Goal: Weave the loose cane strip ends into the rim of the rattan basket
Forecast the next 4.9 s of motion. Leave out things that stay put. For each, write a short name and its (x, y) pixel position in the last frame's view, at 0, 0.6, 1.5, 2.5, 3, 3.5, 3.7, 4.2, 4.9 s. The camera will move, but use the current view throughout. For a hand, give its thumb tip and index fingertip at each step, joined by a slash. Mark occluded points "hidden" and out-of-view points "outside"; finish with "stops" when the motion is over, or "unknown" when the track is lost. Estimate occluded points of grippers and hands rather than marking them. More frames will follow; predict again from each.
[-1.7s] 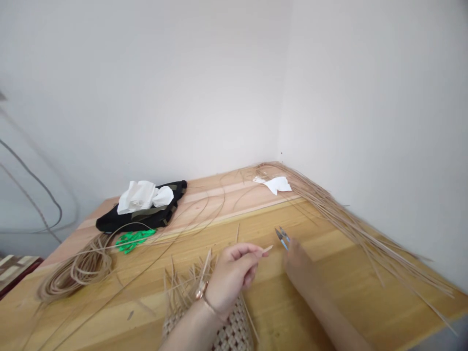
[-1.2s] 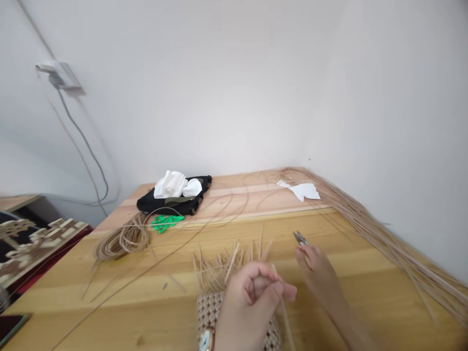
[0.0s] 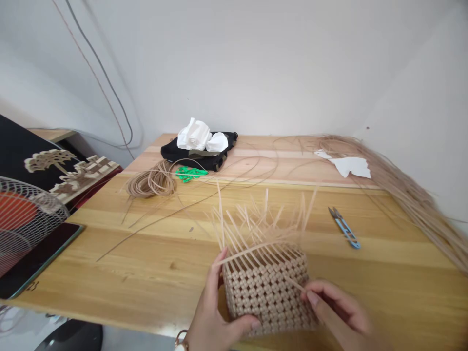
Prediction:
woven rattan basket: (267, 291) (265, 293) (263, 300) (263, 302) (263, 302) (267, 302) (268, 302) (269, 303) (283, 310)
single cane strip: (296, 285) (269, 287) (263, 288) (260, 285) (261, 285) (264, 286) (264, 284) (264, 285) (270, 284)
left hand: (253, 319)/(225, 254) (250, 323)/(238, 262) (248, 287)/(251, 291) (246, 287)/(247, 290) (246, 288)/(248, 293) (247, 287)/(249, 296) (248, 287)/(249, 295) (244, 286)/(241, 272) (255, 295)/(267, 288)
right hand: (304, 291)/(302, 304) (281, 288)/(273, 297) (285, 286)/(277, 290) (280, 283)/(275, 297) (283, 283)/(270, 287) (284, 286)/(272, 283) (284, 286)/(274, 281) (284, 285)/(282, 289) (286, 285)/(282, 291)

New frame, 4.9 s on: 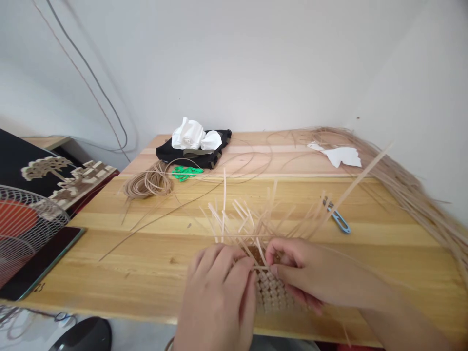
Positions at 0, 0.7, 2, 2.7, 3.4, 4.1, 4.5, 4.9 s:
woven rattan basket: (268, 285) (263, 254) (263, 254) (263, 254) (263, 254) (263, 254) (263, 254) (259, 239)
single cane strip: (262, 268) (269, 250) (282, 256) (278, 253) (282, 247) (284, 239) (267, 214) (226, 217)
left hand: (247, 278)/(258, 271) (264, 252)/(266, 257) (297, 240)/(292, 242) (298, 236)/(283, 232) (294, 224)/(284, 220) (305, 228)/(295, 221) (276, 206)/(270, 206) (232, 209)/(229, 216)
right hand: (277, 269)/(274, 274) (279, 252)/(277, 256) (284, 227)/(283, 230) (282, 228)/(279, 226) (282, 228)/(279, 225) (297, 204)/(296, 209) (278, 189)/(271, 197) (272, 219)/(276, 222)

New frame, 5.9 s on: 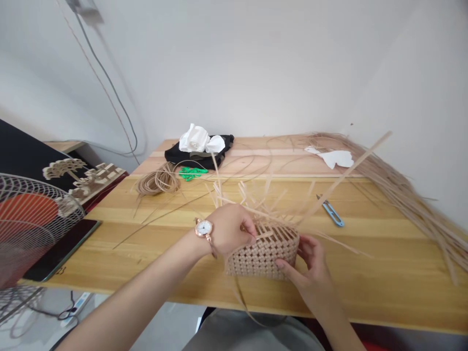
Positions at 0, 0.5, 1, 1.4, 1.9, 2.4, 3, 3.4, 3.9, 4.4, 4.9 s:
woven rattan basket: (263, 252) (257, 263) (254, 263) (253, 264) (253, 265) (256, 264) (259, 262) (261, 261) (265, 258) stops
single cane strip: (253, 240) (260, 243) (259, 241) (258, 242) (260, 240) (263, 242) (261, 242) (262, 243) (265, 241) (260, 235) (259, 230)
left hand: (252, 239)/(256, 246) (254, 246)/(255, 250) (250, 248)/(255, 251) (250, 249)/(254, 252) (253, 247)/(255, 249) (260, 243)/(261, 247) (259, 245)/(257, 252) (258, 246)/(263, 250) (257, 243)/(261, 248) stops
right hand: (279, 257)/(297, 238) (274, 257)/(262, 252) (271, 246)/(267, 253) (267, 242)/(262, 251) (258, 240)/(256, 248) (262, 244)/(258, 248) (262, 240)/(258, 245) (263, 240)/(257, 246) (279, 239)/(269, 238) (275, 231)/(254, 221) (258, 233)/(257, 240)

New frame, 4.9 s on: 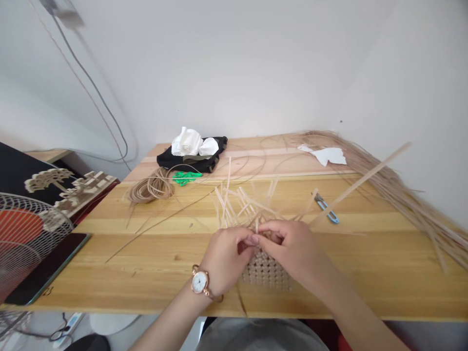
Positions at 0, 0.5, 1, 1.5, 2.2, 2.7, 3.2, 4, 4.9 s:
single cane strip: (257, 234) (235, 235) (256, 240) (257, 239) (260, 243) (262, 246) (266, 249) (263, 253) (258, 245)
left hand: (254, 247)/(261, 251) (231, 239)/(236, 241) (254, 246)/(255, 255) (260, 253)/(258, 256) (257, 254)/(263, 255) (254, 252)/(263, 254) (257, 253)/(261, 255) (256, 247)/(263, 247) (254, 249)/(265, 252)
right hand: (255, 237)/(255, 244) (258, 231)/(266, 251) (255, 234)/(254, 247) (255, 234)/(255, 244) (266, 235)/(254, 236) (273, 245)/(267, 249) (277, 246)/(267, 248) (279, 277)/(264, 273) (250, 263)/(240, 265)

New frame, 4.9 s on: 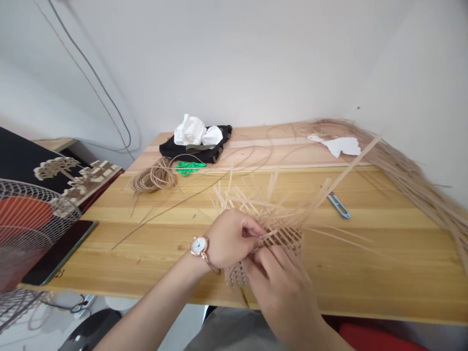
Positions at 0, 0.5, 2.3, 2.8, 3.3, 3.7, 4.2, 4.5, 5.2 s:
woven rattan basket: (263, 253) (264, 254) (266, 259) (263, 261) (263, 261) (263, 267) (265, 270) (266, 272) (264, 278)
single cane strip: (263, 240) (266, 238) (276, 255) (272, 250) (272, 251) (274, 244) (272, 256) (274, 260) (274, 265)
left hand: (258, 243)/(270, 247) (257, 242)/(267, 246) (267, 246)/(268, 250) (268, 248)/(269, 248) (267, 246)/(269, 247) (266, 249)/(269, 251) (261, 250)/(268, 265) (259, 254)/(261, 270) (261, 258)/(275, 266)
right hand: (254, 258)/(243, 259) (250, 262)/(241, 261) (374, 253)/(364, 247) (279, 262)/(277, 261) (285, 262)/(277, 264) (282, 246)/(281, 246) (277, 264)/(270, 259) (280, 268)/(271, 256) (282, 271)/(270, 262)

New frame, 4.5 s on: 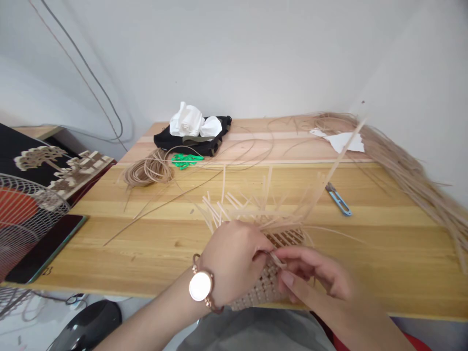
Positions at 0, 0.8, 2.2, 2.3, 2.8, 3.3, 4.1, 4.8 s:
woven rattan basket: (269, 273) (268, 280) (268, 283) (268, 283) (267, 283) (269, 286) (276, 297) (275, 294)
single cane strip: (277, 260) (277, 266) (271, 239) (271, 241) (279, 257) (279, 262) (279, 272) (280, 271)
left hand: (261, 254)/(264, 271) (263, 258)/(278, 266) (267, 253)/(266, 272) (267, 251)/(265, 271) (273, 251)/(263, 271) (272, 255)/(262, 277) (273, 263)/(264, 290) (273, 261)/(258, 277)
right hand: (285, 269)/(275, 256) (287, 274)/(273, 263) (279, 243)/(268, 242) (281, 247)/(272, 244) (293, 264)/(285, 252) (291, 268)/(282, 260) (282, 266)/(277, 277) (282, 269)/(283, 290)

